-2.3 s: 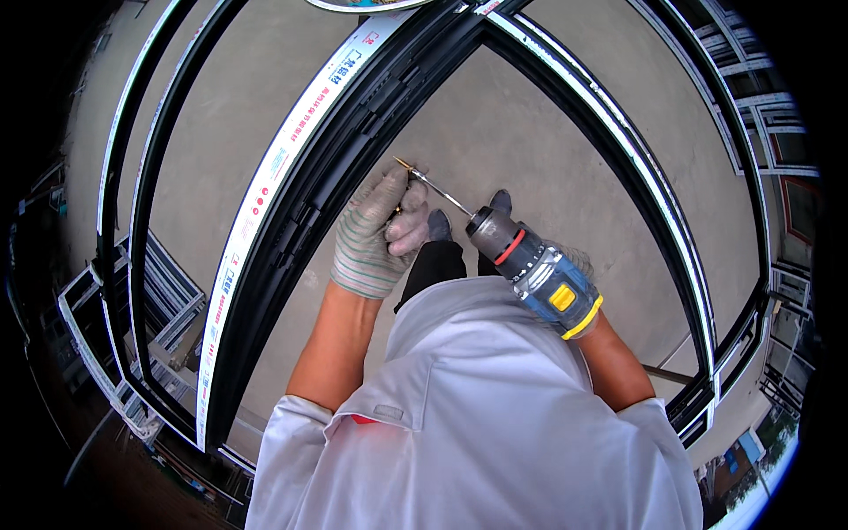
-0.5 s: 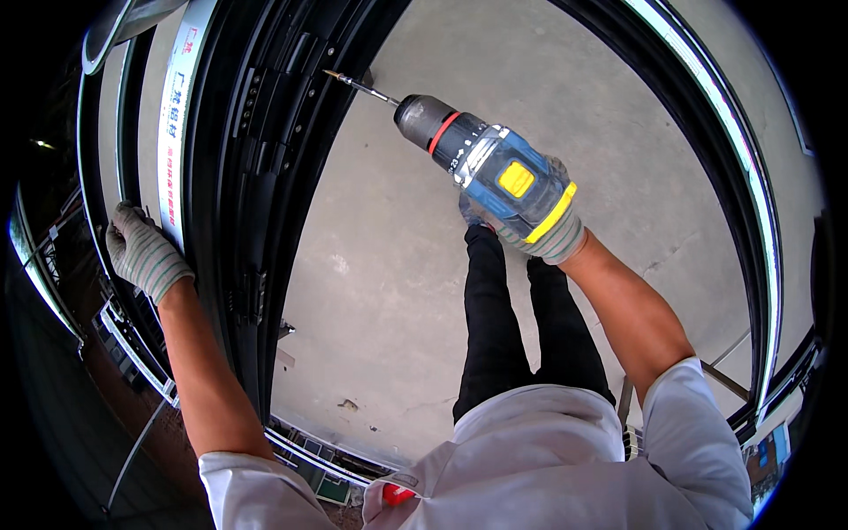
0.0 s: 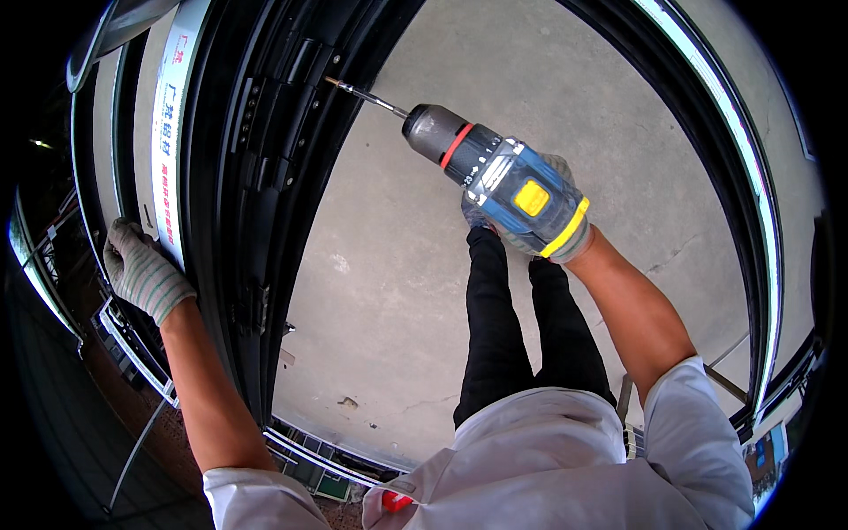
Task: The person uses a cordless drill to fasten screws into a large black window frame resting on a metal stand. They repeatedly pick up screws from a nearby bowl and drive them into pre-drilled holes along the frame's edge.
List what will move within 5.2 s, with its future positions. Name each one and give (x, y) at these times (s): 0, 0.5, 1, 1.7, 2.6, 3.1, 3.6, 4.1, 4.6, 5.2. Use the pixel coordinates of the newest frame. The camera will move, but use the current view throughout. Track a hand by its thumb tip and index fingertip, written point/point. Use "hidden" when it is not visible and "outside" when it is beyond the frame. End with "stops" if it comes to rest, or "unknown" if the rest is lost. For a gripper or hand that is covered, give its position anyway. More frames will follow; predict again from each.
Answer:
blue and yellow cordless drill: (506, 185) (504, 185) (505, 192) (508, 189) (531, 155) (519, 171) (514, 179) (509, 173) (491, 177) (492, 150)
left hand: (117, 222)/(126, 218) (121, 221)/(131, 216) (119, 219)/(130, 214) (119, 218)/(127, 212) (120, 218)/(131, 212) (122, 214)/(127, 213) (121, 217)/(124, 212) (120, 215)/(127, 211) (120, 211)/(132, 209) (125, 203)/(137, 201)
right hand: (475, 212)/(469, 168) (473, 217)/(465, 171) (472, 217)/(470, 173) (475, 216)/(475, 174) (492, 206)/(487, 149) (489, 213)/(473, 157) (485, 218)/(466, 164) (480, 214)/(464, 160) (474, 212)/(461, 154) (474, 185)/(465, 149)

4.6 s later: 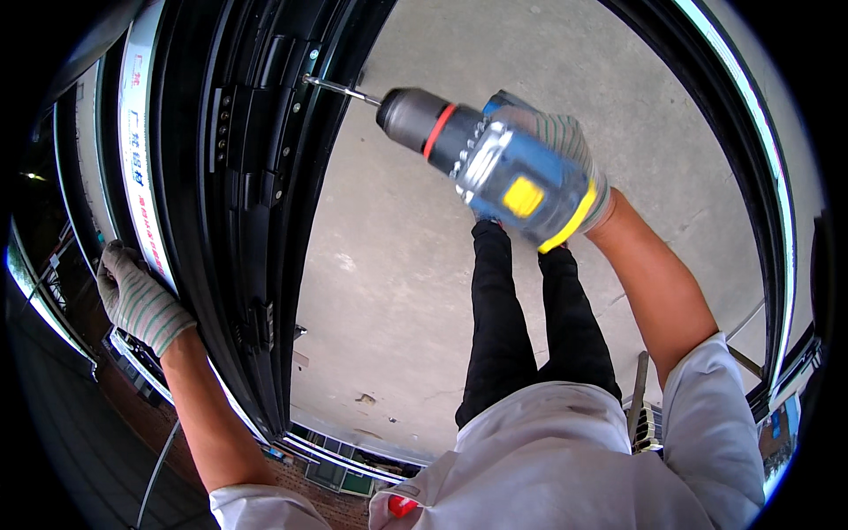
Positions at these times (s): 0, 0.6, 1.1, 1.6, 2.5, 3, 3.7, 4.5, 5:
blue and yellow cordless drill: (501, 168) (498, 137) (564, 268) (589, 377) (586, 382) (567, 402) (556, 395) (509, 342) (471, 265)
handful of brass screws: hidden hidden hidden (352, 329) (417, 383) (398, 363) (422, 350) (375, 289) hidden
brass screw: hidden hidden hidden hidden hidden hidden (378, 304) (335, 227) (297, 167)
left hand: (107, 247)/(120, 242) (111, 238)/(124, 233) (108, 247)/(121, 236) (314, 302)/(356, 303) (382, 348)/(434, 368) (364, 328)/(418, 336) (385, 313)/(438, 310) (342, 239)/(389, 239) (307, 173)/(346, 165)
right hand: (484, 208)/(466, 145) (481, 177)/(468, 139) (538, 286)/(537, 271) (547, 380)/(550, 373) (552, 391)/(553, 378) (534, 414)/(539, 388) (529, 398)/(536, 374) (481, 346)/(490, 319) (445, 286)/(443, 252)

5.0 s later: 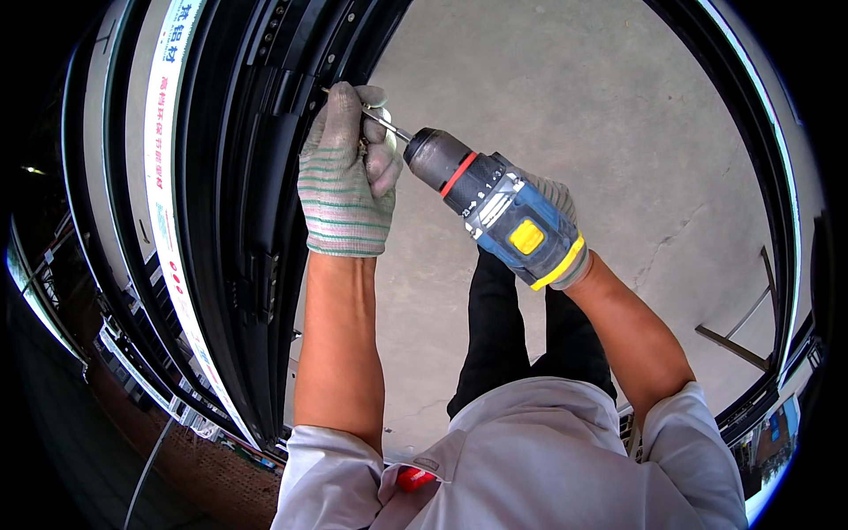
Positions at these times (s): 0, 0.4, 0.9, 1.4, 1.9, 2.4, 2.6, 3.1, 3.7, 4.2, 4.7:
blue and yellow cordless drill: (504, 212) (502, 194) (518, 194) (504, 197) (511, 204) (513, 203) (508, 197) (509, 194) (517, 174) (496, 179) (521, 232)
brass screw: (325, 90) (321, 89) (331, 92) (325, 99) (325, 108) (328, 106) (321, 105) (322, 102) (324, 99) (318, 96) hidden
left hand: (338, 91)/(379, 90) (336, 95)/(379, 94) (128, 245)/(164, 228) (129, 163)/(142, 161) (129, 170)/(141, 169) (131, 170)/(142, 170) (125, 175)/(136, 173) (127, 173)/(137, 170) (134, 171)/(140, 168) (131, 164)/(139, 163) (118, 159)/(140, 156)
right hand: (474, 238)/(475, 196) (475, 222)/(469, 184) (485, 217)/(479, 179) (469, 226)/(466, 184) (480, 228)/(472, 178) (488, 212)/(483, 168) (487, 205)/(482, 160) (490, 202)/(479, 156) (502, 212)/(483, 155) (492, 186)/(475, 139) (492, 246)/(495, 221)

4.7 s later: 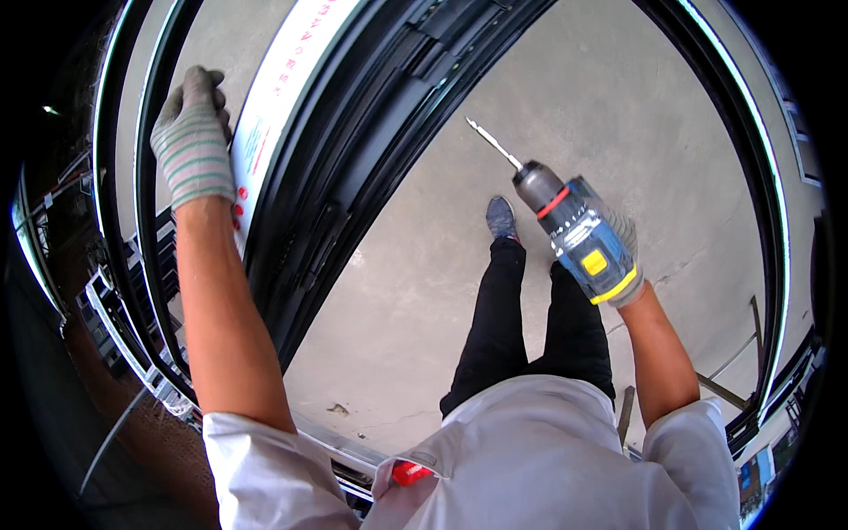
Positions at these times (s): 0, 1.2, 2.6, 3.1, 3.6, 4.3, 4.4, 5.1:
blue and yellow cordless drill: (580, 236) (566, 490) (462, 490) (472, 498) (469, 509) (465, 503) (462, 505) (455, 495)
handful of brass screws: hidden (436, 488) (298, 447) (327, 469) (331, 466) (322, 455) stops
left hand: (202, 70)/(223, 78) (414, 482)/(457, 478) (270, 433)/(310, 439) (310, 463)/(349, 464) (312, 457)/(343, 456) (309, 446)/(331, 436) stops
right hand: (553, 245)/(561, 223) (544, 488)/(552, 483) (437, 482)/(438, 476) (452, 489)/(451, 492) (446, 503)/(453, 502) (445, 496)/(446, 495) (441, 498)/(444, 497) (437, 488)/(435, 488)

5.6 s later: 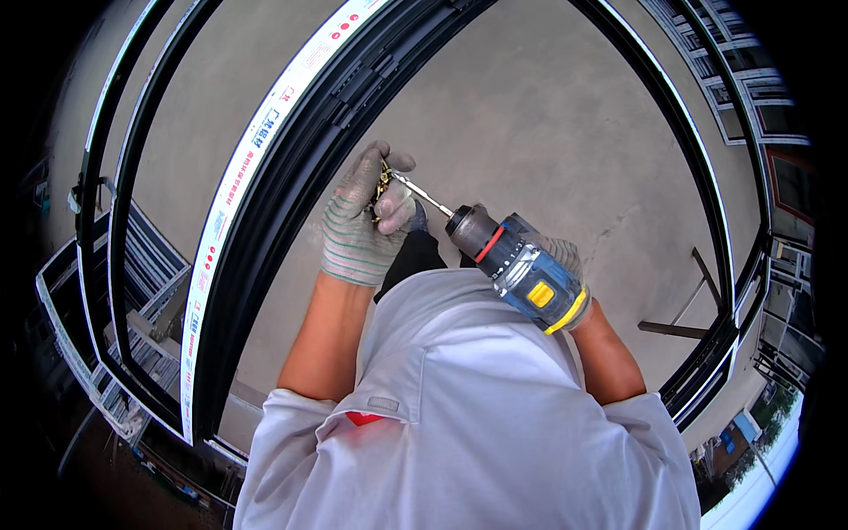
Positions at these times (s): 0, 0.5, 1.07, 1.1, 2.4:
blue and yellow cordless drill: (525, 272) (538, 254) (529, 246) (528, 245) (464, 151)
handful of brass screws: (380, 188) (422, 188) (445, 172) (445, 171) (398, 95)
brass screw: (386, 166) (423, 165) (445, 154) (445, 153) (385, 75)
left hand: (369, 157)/(390, 146) (409, 158)/(427, 150) (435, 147)/(448, 144) (436, 146)/(449, 143) (382, 79)/(400, 75)
right hand: (499, 284)/(504, 255) (518, 269)/(520, 241) (519, 247)/(519, 230) (519, 245)/(519, 229) (451, 164)/(450, 135)

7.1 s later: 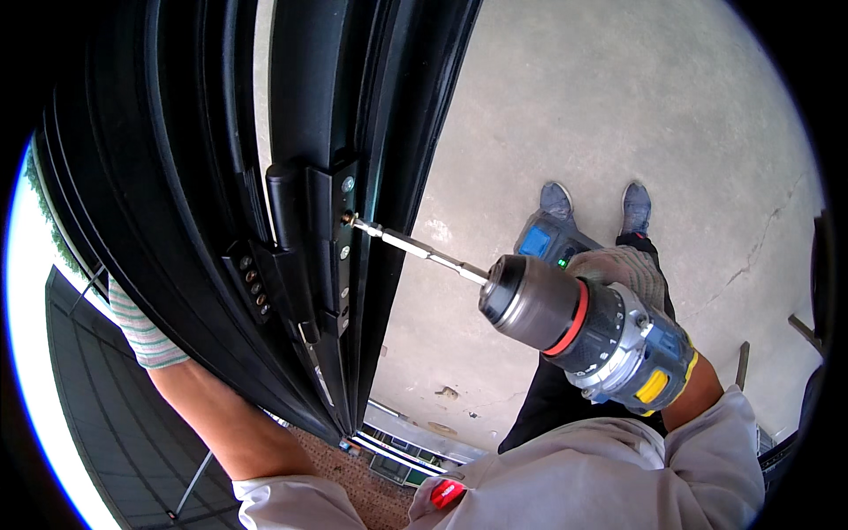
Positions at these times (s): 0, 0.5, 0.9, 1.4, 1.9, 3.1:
blue and yellow cordless drill: (603, 331) (598, 335) (583, 336) (586, 343) (601, 392) (586, 356)
brass screw: (347, 219) (348, 215) (346, 209) (318, 179) stops
right hand: (554, 336)/(550, 296) (558, 318)/(546, 287) (568, 296)/(560, 277) (558, 340)/(568, 313) (573, 382)/(569, 354) (560, 345)/(559, 318)

